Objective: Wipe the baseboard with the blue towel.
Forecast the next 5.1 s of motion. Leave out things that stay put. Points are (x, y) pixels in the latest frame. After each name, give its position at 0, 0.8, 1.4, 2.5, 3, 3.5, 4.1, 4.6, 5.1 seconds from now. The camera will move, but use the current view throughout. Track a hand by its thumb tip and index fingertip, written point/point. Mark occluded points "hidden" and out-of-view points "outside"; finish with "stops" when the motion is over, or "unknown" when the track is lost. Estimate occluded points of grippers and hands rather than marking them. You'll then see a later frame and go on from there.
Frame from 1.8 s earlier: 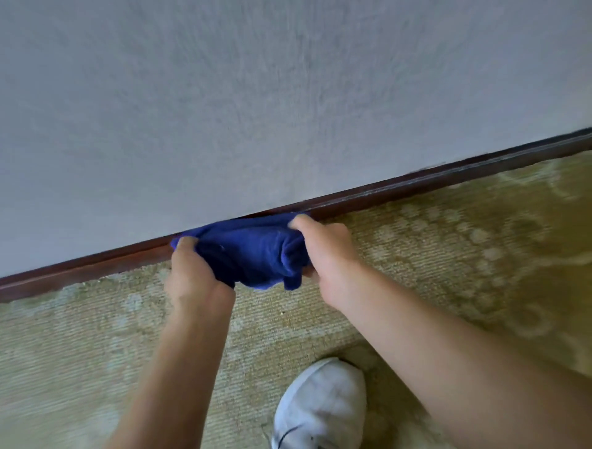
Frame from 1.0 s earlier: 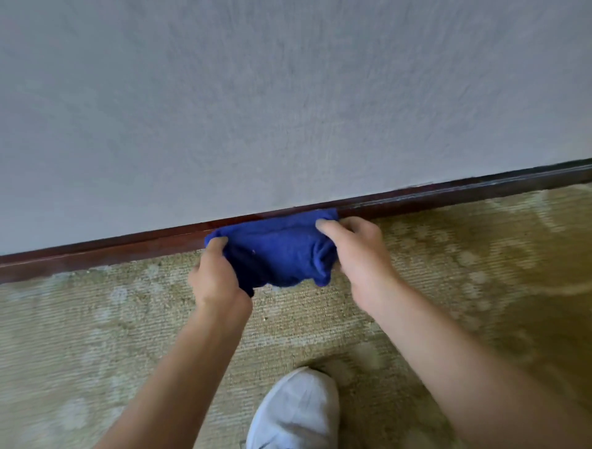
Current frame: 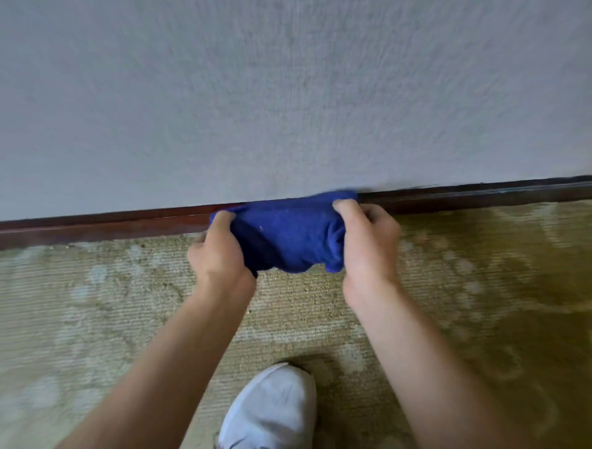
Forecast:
blue towel: (288, 233) (238, 242) (216, 247) (248, 276) (358, 239) (409, 234) (397, 237) (472, 225) (457, 225)
left hand: (238, 213)/(232, 216) (200, 227)/(214, 225) (170, 236)/(182, 237) unknown
right hand: (337, 203)/(346, 216) (287, 203)/(291, 213) (272, 207)/(275, 213) (274, 273)/(293, 275) (412, 214)/(420, 220) (451, 210)/(459, 208) (428, 212)/(422, 205) (523, 206)/(523, 211) (520, 207)/(523, 214)

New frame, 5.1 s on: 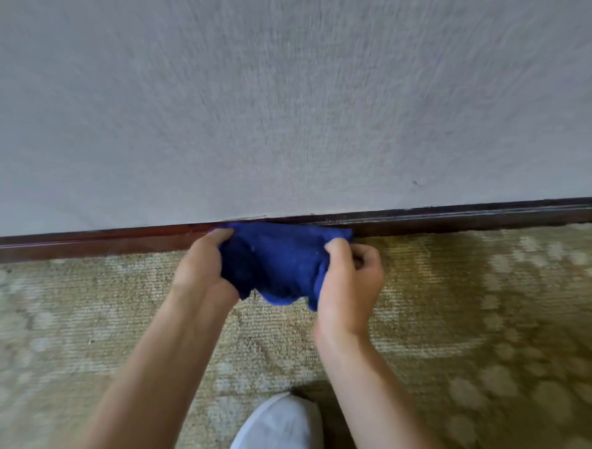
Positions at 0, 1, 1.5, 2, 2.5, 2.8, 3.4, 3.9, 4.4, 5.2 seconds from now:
blue towel: (278, 260) (226, 262) (312, 266) (378, 260) (300, 266) (298, 264) (404, 320) (331, 262) (413, 260) (418, 262)
left hand: (233, 233)/(242, 236) (189, 234)/(209, 232) (277, 253)/(273, 250) (347, 259)/(344, 243) (269, 257)/(275, 241) (270, 261)/(278, 241) (340, 295)/(329, 278) (293, 240)/(298, 235) (366, 244)/(361, 239) (366, 245)/(374, 243)
right hand: (331, 243)/(336, 250) (270, 228)/(274, 236) (367, 213)/(368, 223) (430, 209)/(431, 217) (363, 213)/(364, 224) (359, 218)/(362, 226) (496, 300)/(487, 303) (373, 260)/(385, 256) (471, 232)/(471, 230) (455, 239)/(459, 234)

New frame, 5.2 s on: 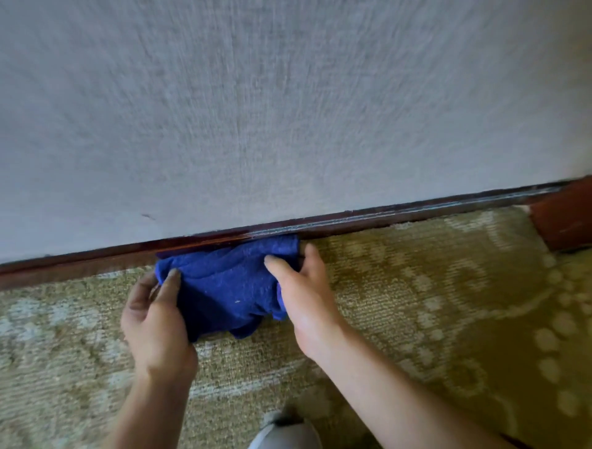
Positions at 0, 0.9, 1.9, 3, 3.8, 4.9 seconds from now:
blue towel: (228, 287) (255, 279) (333, 262) (356, 260) (267, 274) (322, 267)
left hand: (174, 271)/(173, 271) (203, 258)/(200, 255) (298, 251)/(303, 267) (313, 253)/(317, 254) (226, 262)/(229, 271) (276, 258)/(278, 262)
right hand: (267, 256)/(274, 250) (302, 248)/(308, 261) (362, 237)/(363, 247) (404, 208)/(406, 216) (319, 221)/(325, 225) (370, 220)/(379, 225)

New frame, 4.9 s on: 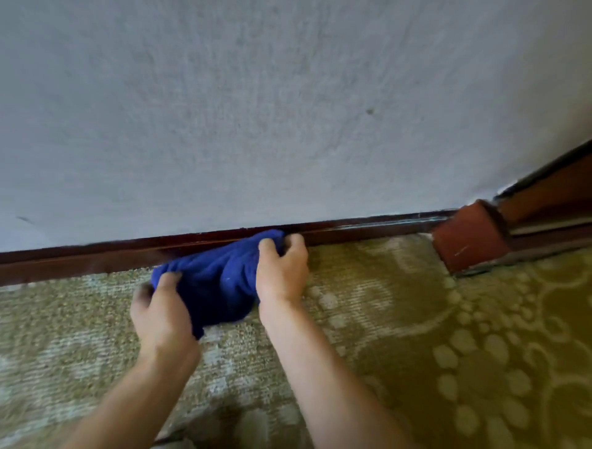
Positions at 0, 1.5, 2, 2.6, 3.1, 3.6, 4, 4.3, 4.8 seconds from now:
blue towel: (218, 281) (295, 268) (337, 268) (347, 277) (399, 255) (413, 247) (381, 255) (381, 254) (412, 248)
left hand: (176, 273)/(175, 276) (255, 255)/(257, 243) (308, 256)/(312, 258) (303, 260)/(305, 256) (377, 247)/(377, 243) (388, 247)/(393, 243) (352, 253)/(357, 249) (352, 252)/(359, 248) (388, 246)/(392, 241)
right hand: (268, 239)/(273, 244) (337, 263)/(337, 263) (372, 258)/(373, 247) (390, 268)/(394, 266) (428, 247)/(425, 240) (457, 228)/(458, 218) (420, 234)/(423, 218) (415, 235)/(419, 220) (454, 223)/(456, 213)

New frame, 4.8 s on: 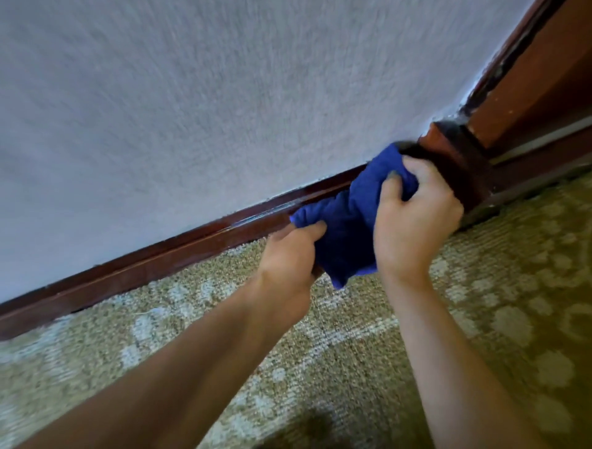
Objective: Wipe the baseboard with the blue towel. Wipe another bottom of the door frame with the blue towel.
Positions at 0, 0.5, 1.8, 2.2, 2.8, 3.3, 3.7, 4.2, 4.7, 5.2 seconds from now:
blue towel: (352, 220) (291, 248) (67, 342) (187, 289) (313, 284) (428, 238) (472, 222) (472, 220) (468, 255) (495, 255)
left hand: (321, 225)/(327, 216) (257, 252)/(266, 239) unknown
right hand: (400, 170)/(404, 153) (332, 198)/(333, 180) (137, 289)/(143, 275) (242, 249)/(245, 244) (367, 250)/(373, 249) (443, 263)/(437, 245) (528, 234)/(538, 227) (524, 226)/(522, 210) (532, 247)/(548, 249) (544, 252)/(569, 259)

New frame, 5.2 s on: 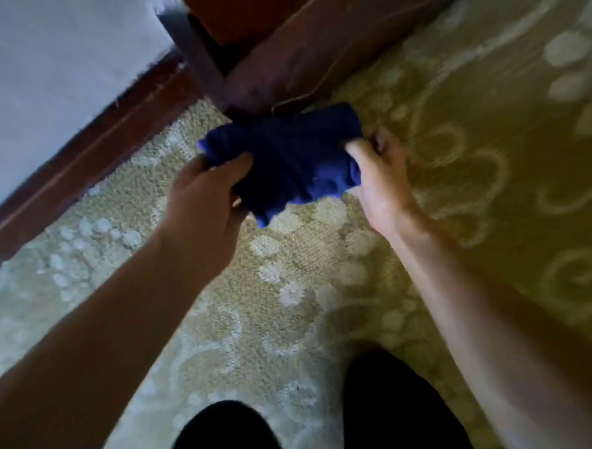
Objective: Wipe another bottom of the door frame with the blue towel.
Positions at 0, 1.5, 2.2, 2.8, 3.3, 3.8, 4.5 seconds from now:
blue towel: (286, 161) (323, 140) (325, 122) (351, 112) (361, 104) (386, 90) (448, 17)
left hand: (251, 169)/(254, 149) (286, 143)/(285, 145) (261, 116)/(251, 122) (289, 123)/(280, 123) (303, 105)/(305, 104) (324, 94)/(322, 96) (385, 40)/(432, 14)
right hand: (343, 145)/(362, 149) (351, 103)/(357, 103) (355, 59)/(372, 59) (387, 51)/(409, 51) (402, 23)/(405, 26) (436, 14)/(448, 12) outside

